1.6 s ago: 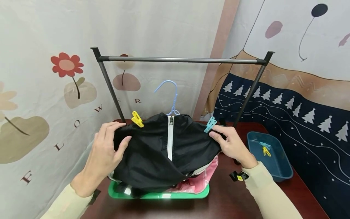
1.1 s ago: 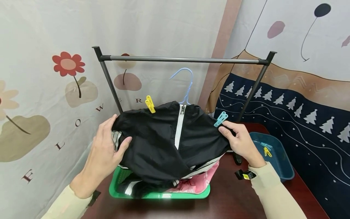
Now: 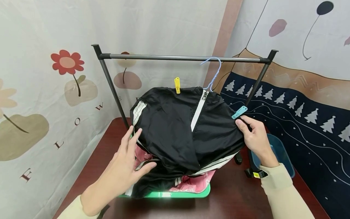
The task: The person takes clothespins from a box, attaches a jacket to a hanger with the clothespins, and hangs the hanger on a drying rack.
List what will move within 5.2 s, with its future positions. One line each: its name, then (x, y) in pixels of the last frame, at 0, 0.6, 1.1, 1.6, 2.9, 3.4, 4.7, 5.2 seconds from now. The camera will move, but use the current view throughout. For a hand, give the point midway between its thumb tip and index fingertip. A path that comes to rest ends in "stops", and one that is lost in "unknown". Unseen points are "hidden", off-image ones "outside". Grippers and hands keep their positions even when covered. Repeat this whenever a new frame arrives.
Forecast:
black jacket pinned on blue hanger: (188, 131) (192, 132) (193, 134) (194, 135) (196, 128) (205, 121) (231, 115) (232, 118)
left hand: (143, 146) (169, 164) (174, 164) (174, 166) (165, 134) (176, 114) (205, 110) (201, 120)
right hand: (231, 121) (233, 121) (231, 123) (228, 126) (230, 126) (241, 123) (262, 122) (266, 122)

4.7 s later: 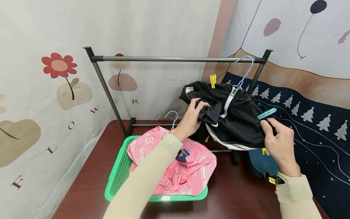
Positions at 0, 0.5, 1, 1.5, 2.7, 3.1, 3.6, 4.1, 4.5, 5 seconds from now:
black jacket pinned on blue hanger: (227, 116) (228, 119) (230, 119) (237, 116) (230, 120) (229, 121) (228, 122) (227, 122) stops
left hand: (201, 111) (197, 121) (199, 124) (187, 108) (172, 124) (146, 116) (129, 111) (112, 101) (100, 92) (102, 87)
right hand: (258, 122) (262, 122) (266, 123) (273, 123) (265, 125) (264, 126) (263, 126) stops

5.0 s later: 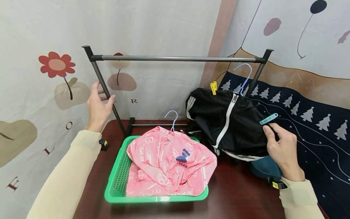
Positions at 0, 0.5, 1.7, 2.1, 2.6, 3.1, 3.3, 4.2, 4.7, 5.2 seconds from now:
black jacket pinned on blue hanger: (226, 123) (227, 124) (225, 113) (221, 111) (218, 116) stops
right hand: (261, 127) (262, 128) (258, 108) (249, 104) (241, 110) (242, 111) (244, 111) (250, 115) (246, 121) (237, 128)

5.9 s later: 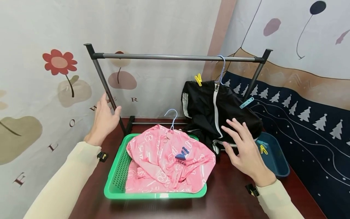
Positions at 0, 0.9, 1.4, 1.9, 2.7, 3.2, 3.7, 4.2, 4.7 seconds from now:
pink jacket on blue hanger: (170, 162) (170, 162) (170, 162) (170, 162) (169, 161) (168, 161) (167, 159) (166, 157) (165, 155)
left hand: (107, 98) (138, 131) (146, 142) (151, 148) (150, 144) (142, 137) (135, 135) (134, 138) (131, 132)
right hand: (220, 135) (198, 140) (190, 143) (190, 146) (189, 146) (190, 147) (191, 144) (193, 139) (193, 136)

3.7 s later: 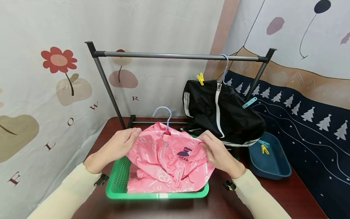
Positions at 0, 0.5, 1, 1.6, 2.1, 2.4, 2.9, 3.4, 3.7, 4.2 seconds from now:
pink jacket on blue hanger: (170, 159) (169, 157) (167, 155) (169, 153) (169, 151) (168, 151) (171, 151) (167, 147) (165, 147) (163, 148)
left hand: (137, 134) (136, 138) (133, 131) (127, 132) (125, 142) (118, 137) (127, 138) (121, 125) (116, 125) (108, 124)
right hand: (194, 144) (195, 139) (195, 136) (202, 131) (207, 128) (210, 128) (210, 126) (203, 134) (206, 140) (211, 136)

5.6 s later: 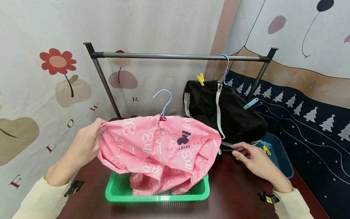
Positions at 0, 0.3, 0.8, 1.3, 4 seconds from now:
right hand: (228, 151) (240, 156) (258, 151) (260, 144) unknown

